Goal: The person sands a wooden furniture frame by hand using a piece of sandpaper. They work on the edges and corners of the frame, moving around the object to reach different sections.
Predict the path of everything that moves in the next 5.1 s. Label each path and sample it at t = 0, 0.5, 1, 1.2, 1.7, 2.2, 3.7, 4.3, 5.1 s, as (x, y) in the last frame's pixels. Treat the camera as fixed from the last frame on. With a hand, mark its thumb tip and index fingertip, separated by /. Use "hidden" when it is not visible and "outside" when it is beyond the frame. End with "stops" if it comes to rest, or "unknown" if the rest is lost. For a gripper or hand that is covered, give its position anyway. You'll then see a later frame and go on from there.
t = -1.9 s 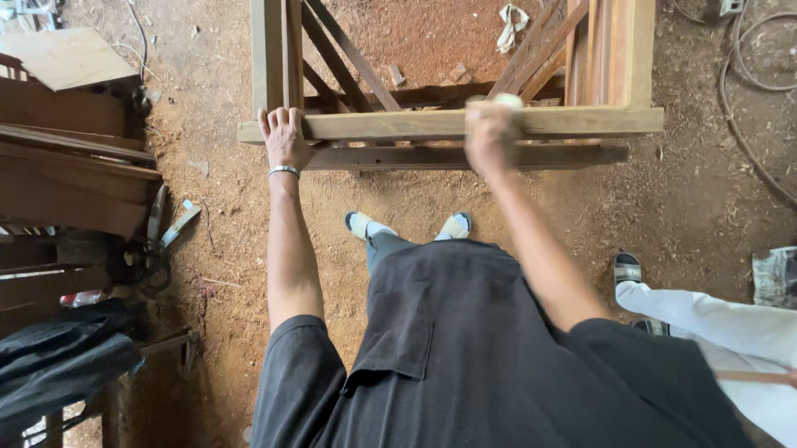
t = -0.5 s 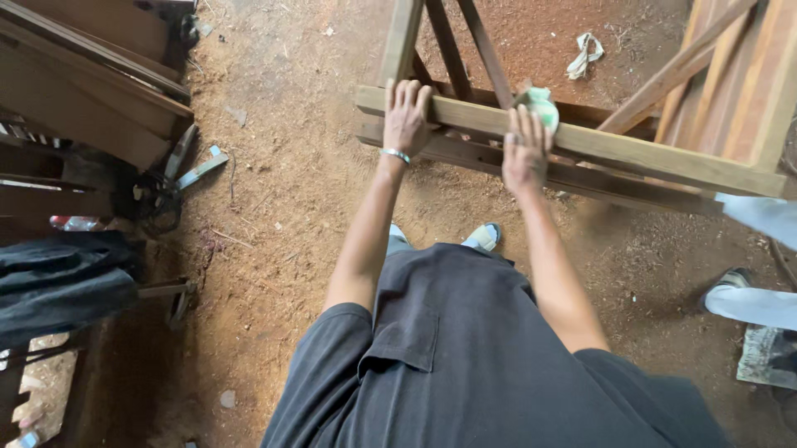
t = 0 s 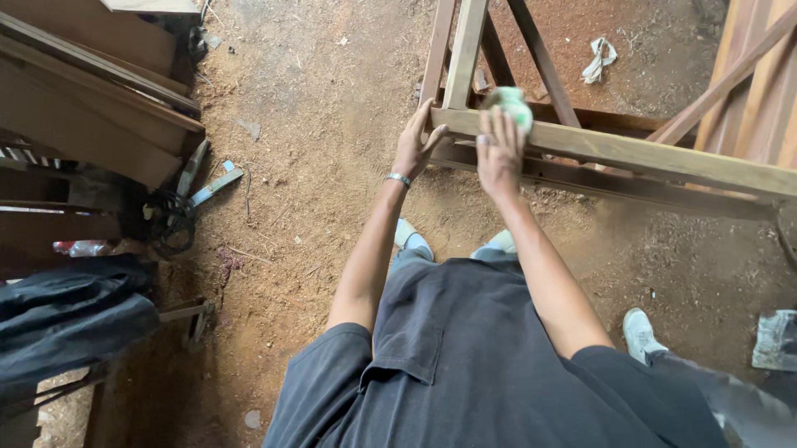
green and white sandpaper piece: (508, 109) (471, 101) (441, 70) (442, 20) (515, 81) (577, 107) (743, 140) (759, 152) (753, 142)
left hand: (445, 129)/(428, 100) (439, 127)/(428, 100) (420, 123)/(413, 100) (421, 119)/(414, 96) (422, 109)/(414, 87) (433, 108)/(422, 88) (578, 144)/(557, 105) (581, 151)/(566, 112) (586, 131)/(560, 120)
right hand: (483, 136)/(485, 112) (453, 139)/(451, 113) (427, 101)/(422, 88) (422, 49)/(422, 37) (494, 113)/(491, 92) (548, 137)/(553, 112) (698, 156)/(717, 134) (712, 159)/(732, 139) (727, 180)/(724, 153)

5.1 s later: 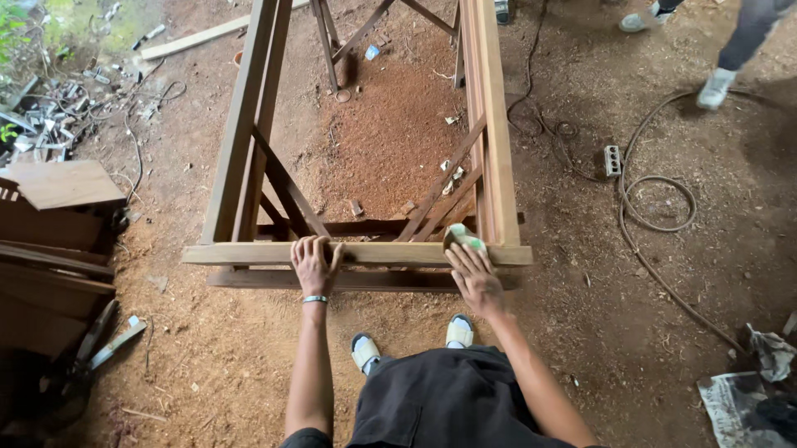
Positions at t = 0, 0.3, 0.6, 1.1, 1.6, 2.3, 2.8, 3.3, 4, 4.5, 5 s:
green and white sandpaper piece: (463, 240) (516, 240) (492, 238) (515, 223) (522, 207) (491, 183) (497, 184) (490, 177) (491, 150) (489, 167) (488, 186)
left hand: (343, 245)/(326, 239) (365, 252)/(349, 240) (433, 245)/(419, 234) (440, 243)/(425, 228) (444, 225)/(430, 218) (468, 205)/(454, 209) (472, 204)/(460, 206) (472, 202)/(463, 202) (522, 185)/(478, 209) (501, 201)/(477, 204) (507, 208)/(472, 215)
right hand: (454, 272)/(450, 251) (502, 267)/(499, 245) (482, 269)/(478, 246) (495, 246)/(495, 224) (517, 232)/(505, 215) (498, 212)/(479, 199) (502, 213)/(485, 197) (499, 206)/(485, 202) (513, 169)/(491, 167) (508, 190)/(487, 183) (513, 207)/(488, 200)

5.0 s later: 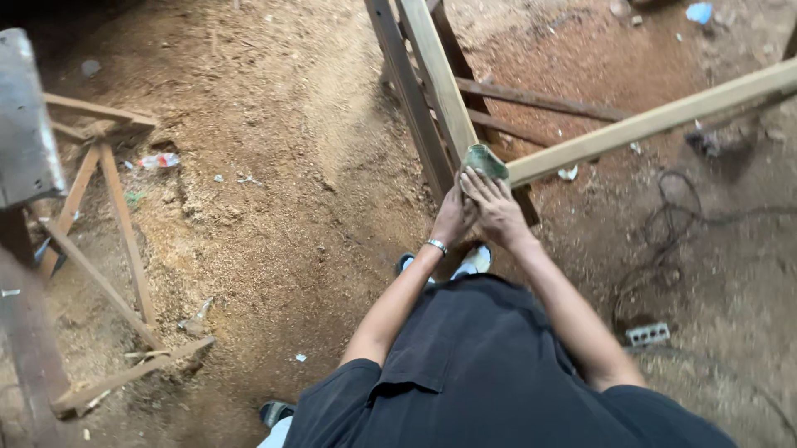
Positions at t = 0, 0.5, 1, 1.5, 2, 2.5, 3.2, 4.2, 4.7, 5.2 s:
green and white sandpaper piece: (484, 165) (494, 171) (482, 178) (505, 207) (489, 224) (500, 246) (471, 232) (459, 229) (469, 232) (470, 229)
left hand: (477, 205)/(455, 171) (468, 212)/(445, 172) (463, 212)/(446, 172) (463, 217)/(451, 182) (480, 163)/(478, 160) (473, 172)/(472, 166) (457, 174)/(447, 171) (454, 173)/(436, 170) (458, 171)/(440, 169) (456, 176)/(446, 171)
right hand: (472, 200)/(469, 173) (474, 196)/(475, 174) (458, 202)/(466, 177) (497, 225)/(497, 204) (488, 217)/(481, 226) (501, 245)/(484, 261) (460, 234)/(453, 238) (464, 223)/(463, 224) (464, 218)/(465, 220) (462, 233)/(439, 245)

